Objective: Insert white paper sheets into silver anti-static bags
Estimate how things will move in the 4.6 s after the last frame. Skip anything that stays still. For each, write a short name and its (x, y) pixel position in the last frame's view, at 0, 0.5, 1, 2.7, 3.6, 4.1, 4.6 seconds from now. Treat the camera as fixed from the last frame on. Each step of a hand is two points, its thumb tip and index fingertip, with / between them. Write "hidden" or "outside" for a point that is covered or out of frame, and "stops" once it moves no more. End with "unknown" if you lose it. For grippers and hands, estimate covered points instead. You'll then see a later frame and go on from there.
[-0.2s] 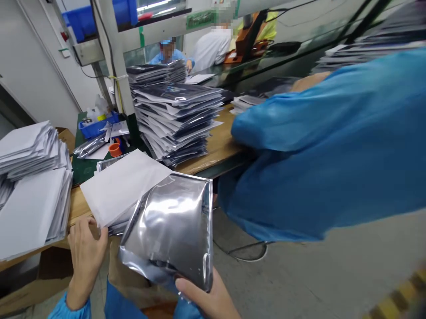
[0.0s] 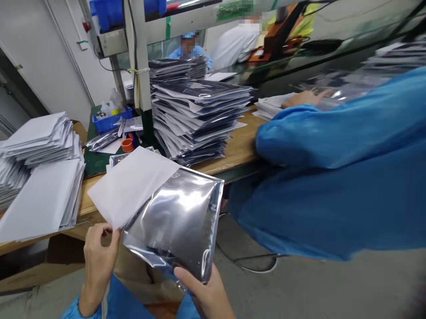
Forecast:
silver anti-static bag: (176, 224) (167, 257) (158, 289) hidden hidden hidden hidden
white paper sleeve: (132, 184) (120, 214) (102, 257) outside (38, 199) stops
left hand: (115, 227)/(113, 232) (129, 277)/(132, 283) (88, 290)/(87, 283) outside (58, 223)/(60, 213) (137, 222)/(137, 206) (142, 205)/(146, 197)

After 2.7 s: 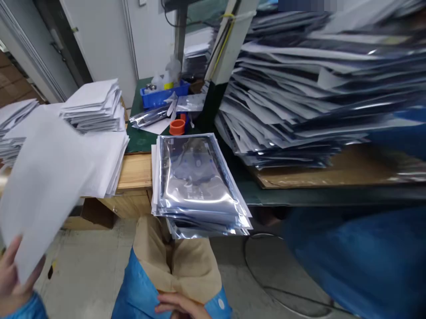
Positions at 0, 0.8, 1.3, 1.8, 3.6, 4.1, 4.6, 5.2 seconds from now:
white paper sleeve: (43, 186) (83, 158) stops
silver anti-static bag: (193, 175) (193, 175) (193, 175) (192, 161) hidden hidden (246, 238) (230, 213)
white paper sleeve: hidden hidden hidden hidden (175, 150) (185, 159) (188, 161) (178, 152)
left hand: (29, 226)/(39, 213) (99, 185)/(100, 176) (185, 208)/(187, 191) (198, 192)/(197, 184) (153, 129)/(148, 135) (185, 182)/(181, 183) (162, 199)/(189, 180) (153, 230)/(155, 235)

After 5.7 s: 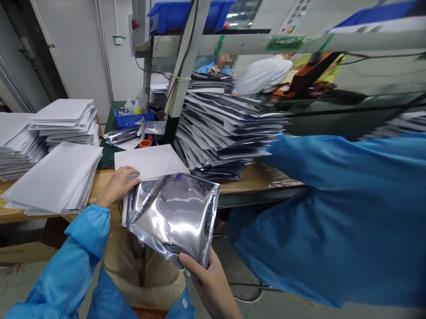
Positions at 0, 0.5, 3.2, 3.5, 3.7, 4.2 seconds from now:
silver anti-static bag: (174, 217) (182, 224) hidden outside outside (123, 303)
white paper sleeve: (150, 163) (149, 169) (122, 312) (117, 311) (117, 283) (125, 270)
left hand: (139, 178)/(139, 175) (145, 188)/(144, 180) outside outside outside/(84, 313) (94, 302)/(86, 298)
right hand: (181, 252)/(185, 236) (193, 263)/(191, 242) unknown

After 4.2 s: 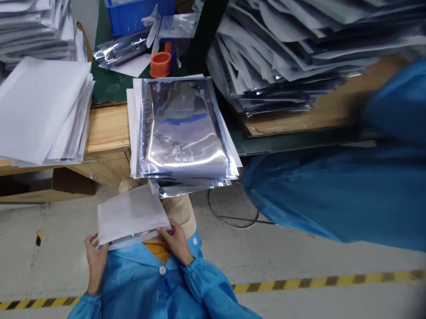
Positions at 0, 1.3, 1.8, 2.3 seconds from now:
white paper sleeve: (132, 214) outside outside outside
left hand: (106, 238)/(99, 234) outside outside (174, 173)/(180, 155)

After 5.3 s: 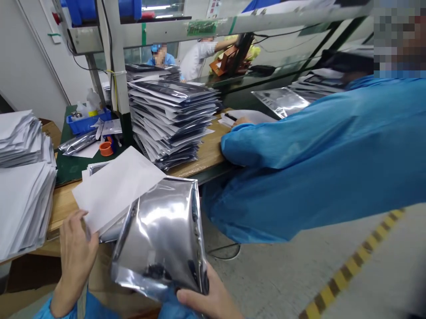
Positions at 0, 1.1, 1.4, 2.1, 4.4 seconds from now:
silver anti-static bag: (163, 235) (150, 254) outside outside hidden
white paper sleeve: (118, 188) (79, 244) (61, 298) (108, 312) (24, 204)
left hand: (92, 226)/(88, 212) (60, 310)/(82, 299) outside outside (76, 262)/(73, 241)
right hand: (178, 294)/(176, 256) outside/(131, 311) (140, 311)/(134, 309) (148, 290)/(148, 286) (162, 254)/(161, 254)

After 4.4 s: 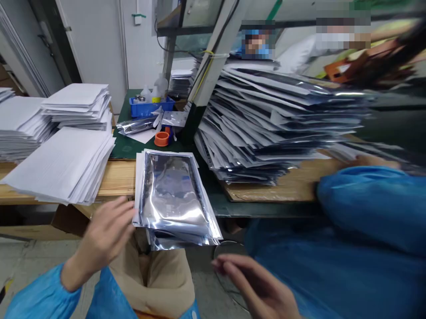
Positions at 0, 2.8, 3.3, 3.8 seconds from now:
silver anti-static bag: (173, 189) hidden hidden (207, 253)
white paper sleeve: hidden (188, 173) (180, 177) (171, 182)
left hand: (130, 227)/(135, 208) (174, 188)/(173, 188) (140, 199)/(138, 196) (137, 216)/(133, 216)

